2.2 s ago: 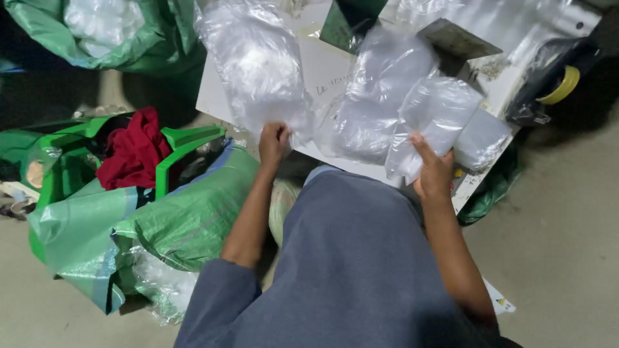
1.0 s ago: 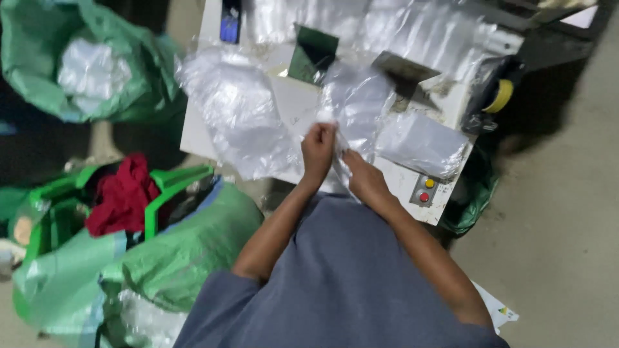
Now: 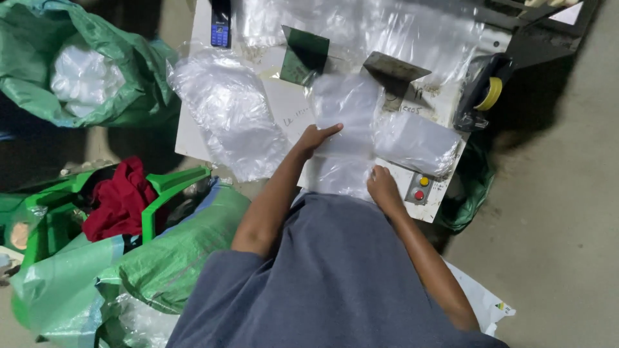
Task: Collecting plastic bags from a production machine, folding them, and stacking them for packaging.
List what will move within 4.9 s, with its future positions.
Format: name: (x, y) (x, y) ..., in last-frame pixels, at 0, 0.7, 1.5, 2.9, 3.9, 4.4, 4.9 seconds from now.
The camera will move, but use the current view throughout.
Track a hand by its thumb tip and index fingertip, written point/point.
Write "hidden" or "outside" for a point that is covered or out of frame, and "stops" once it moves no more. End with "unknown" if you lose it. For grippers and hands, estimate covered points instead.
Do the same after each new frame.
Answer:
folded stack of clear plastic bags: (341, 178) (345, 175) (350, 172) (335, 164) (356, 151) (354, 150) (341, 145)
stack of clear plastic bags: (345, 121) (345, 168) (370, 129) (322, 155) (350, 143) (349, 141) (348, 138)
single clear plastic bag: hidden hidden hidden hidden (253, 139) (267, 129) (307, 138)
left hand: (347, 126)/(328, 127) (335, 171)/(319, 156) (334, 173)/(330, 160) (323, 159)/(317, 137) (286, 153)/(262, 145) (287, 136)/(281, 142) (324, 142)/(325, 140)
right hand: (370, 178)/(371, 174) (371, 192)/(369, 184) (372, 145)/(383, 137) (326, 160)/(337, 149) (377, 152)/(386, 141) (377, 153)/(388, 142) (378, 153)/(396, 143)

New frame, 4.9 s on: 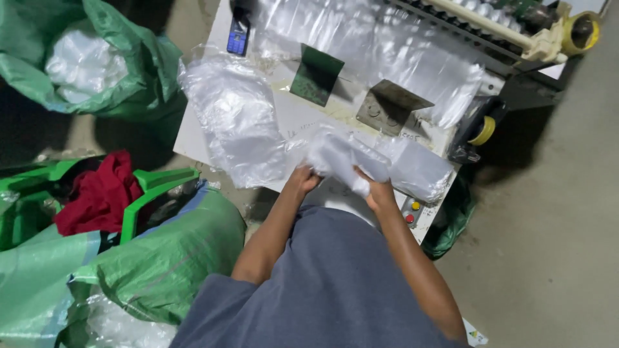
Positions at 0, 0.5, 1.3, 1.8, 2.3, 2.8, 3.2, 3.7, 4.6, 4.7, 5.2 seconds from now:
folded stack of clear plastic bags: (340, 160) (376, 174) (356, 148) (341, 178) (338, 168) (341, 192) (341, 192) (368, 162) (371, 189) (391, 197) (507, 224)
stack of clear plastic bags: (356, 155) (382, 169) hidden hidden hidden hidden hidden hidden hidden hidden hidden
single clear plastic bag: (309, 150) (346, 148) (350, 142) (341, 176) (338, 168) (341, 192) (341, 192) hidden hidden hidden hidden
left hand: (326, 156)/(327, 154) (362, 159)/(364, 155) (393, 171)/(394, 169) (340, 174)/(338, 162) (335, 163)/(333, 153) (338, 175)/(337, 171) (337, 175)/(332, 169) (358, 164)/(354, 158) (383, 190)/(386, 190) (395, 189)/(394, 183) (411, 122)/(408, 118)
right hand: (375, 173)/(393, 166) (380, 172)/(386, 166) (367, 168)/(361, 165) (345, 174)/(348, 162) (335, 195)/(338, 182) (348, 180)/(350, 178) (353, 174)/(357, 163) (481, 145)/(479, 154) (396, 188)/(389, 194) (402, 188)/(398, 192) (502, 234)/(519, 232)

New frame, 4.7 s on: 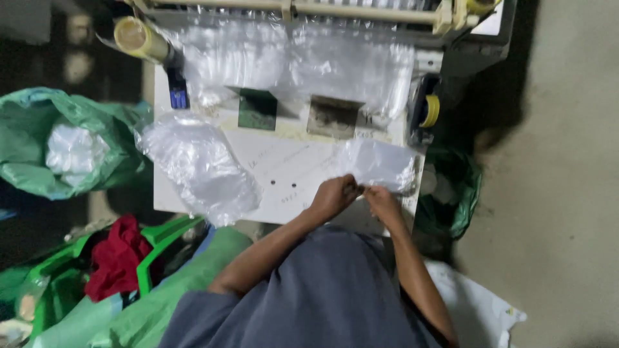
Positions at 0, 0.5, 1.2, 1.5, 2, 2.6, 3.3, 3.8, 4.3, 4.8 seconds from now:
folded stack of clear plastic bags: (356, 201) (484, 195) hidden hidden hidden hidden hidden hidden hidden hidden
folded bundle of clear plastic bags: (380, 164) (380, 164) (380, 164) (389, 162) (360, 173) (330, 192) (335, 187) (327, 188) (327, 188) (369, 181)
single clear plastic bag: hidden hidden hidden hidden hidden hidden hidden (224, 187) (224, 174) (344, 186)
left hand: (355, 193)/(353, 187) (341, 128)/(339, 124) (307, 82)/(304, 84) (374, 156)/(377, 133) (350, 180)/(349, 157) (327, 190)/(305, 160) (234, 205)/(233, 205) (240, 190)/(234, 190) (233, 181)/(233, 178) (334, 175)/(336, 176)
right hand: (363, 190)/(365, 193) (482, 207)/(498, 200) (379, 98)/(385, 94) (388, 172)/(413, 171) (352, 170)/(384, 170) (331, 200)/(351, 184) (337, 205)/(339, 190) (338, 201)/(348, 181) (340, 202)/(347, 182) (362, 205)/(364, 192)

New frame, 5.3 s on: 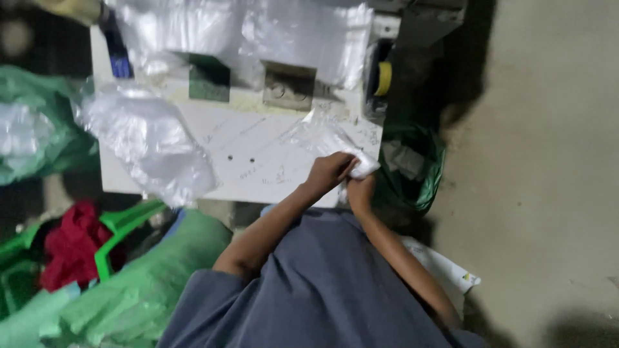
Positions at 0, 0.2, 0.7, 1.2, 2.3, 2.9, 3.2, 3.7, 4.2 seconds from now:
folded bundle of clear plastic bags: (346, 153) (352, 162) (333, 147) stops
stack of clear plastic bags: (308, 41) (308, 41) (308, 41) (312, 36) (295, 85) (277, 203) (280, 184) (258, 145) (283, 110)
stack of clear plastic bags: (179, 27) (179, 27) (179, 27) (188, 25) (258, 119) (235, 111) stops
single clear plastic bag: (324, 140) (338, 149) (332, 149) hidden hidden hidden hidden hidden hidden
left hand: (356, 162)/(355, 160) (344, 157)/(344, 156) (367, 180)/(367, 173) (145, 49)/(172, 62) (238, 106)/(220, 106) (266, 193)/(275, 195) (267, 194)/(261, 177) (249, 127)/(258, 138) (216, 216)/(230, 193)
right hand: (345, 170)/(356, 165) (353, 162)/(346, 163) (357, 188)/(358, 186) (352, 54)/(349, 81) (337, 109)/(349, 93) (286, 191)/(286, 188) (289, 178)/(320, 170) (262, 155)/(266, 143) (300, 171)/(292, 163)

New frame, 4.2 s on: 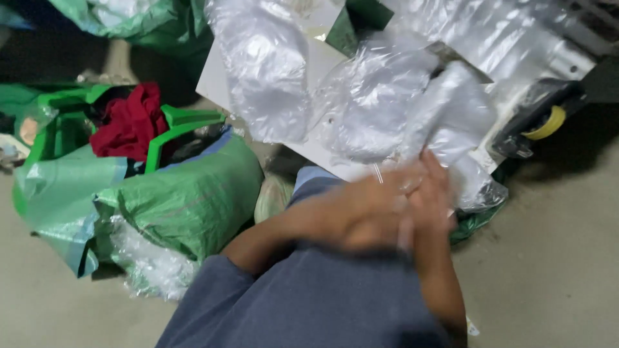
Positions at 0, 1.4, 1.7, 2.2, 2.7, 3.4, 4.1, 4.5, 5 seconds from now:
stack of clear plastic bags: (447, 118) (418, 151) (398, 171) (419, 170) (383, 142) (399, 162) (399, 162) (399, 162) (384, 169)
stack of clear plastic bags: (379, 102) (379, 102) (379, 102) (379, 102) (379, 102) (390, 114) (376, 180) (404, 136) (416, 129)
single clear plastic bag: hidden (355, 110) (364, 114) (366, 136) (367, 139) (362, 163) hidden hidden hidden
left hand: (423, 243)/(433, 220) (366, 126)/(363, 130) (380, 133)/(381, 133) (407, 153)/(410, 148) (420, 174)/(427, 172) (393, 118)/(375, 120) (358, 184)/(361, 136) (382, 141)/(360, 109) (372, 162)/(358, 119)
right hand: (415, 180)/(409, 169) (383, 153)/(404, 148) (380, 172)/(376, 163) (406, 150)/(396, 147) (393, 173)/(393, 165) (436, 113)/(421, 104) (396, 179)/(377, 177) (408, 136)/(423, 136) (408, 149)/(419, 145)

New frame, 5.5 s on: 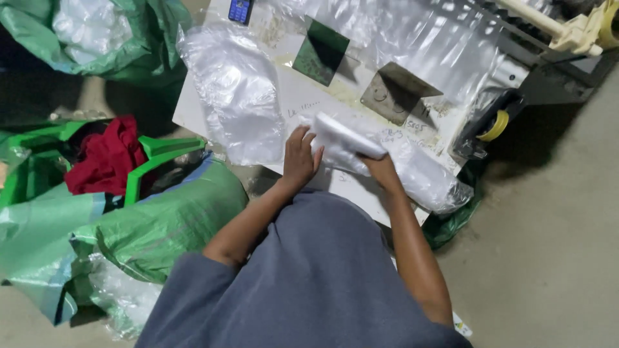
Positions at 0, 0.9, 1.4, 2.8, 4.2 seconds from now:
stack of clear plastic bags: (340, 157) (343, 154) (357, 195) (325, 151) (385, 159)
single clear plastic bag: hidden hidden hidden (309, 128) (366, 143)
left hand: (323, 148)/(315, 133) (334, 156)/(335, 131) (327, 175)/(338, 165) (309, 113)/(309, 124) (406, 167)/(408, 164)
right hand: (350, 155)/(365, 143) (336, 151)/(362, 144) (351, 187)/(368, 169) (358, 166)/(371, 155) (382, 164)/(388, 159)

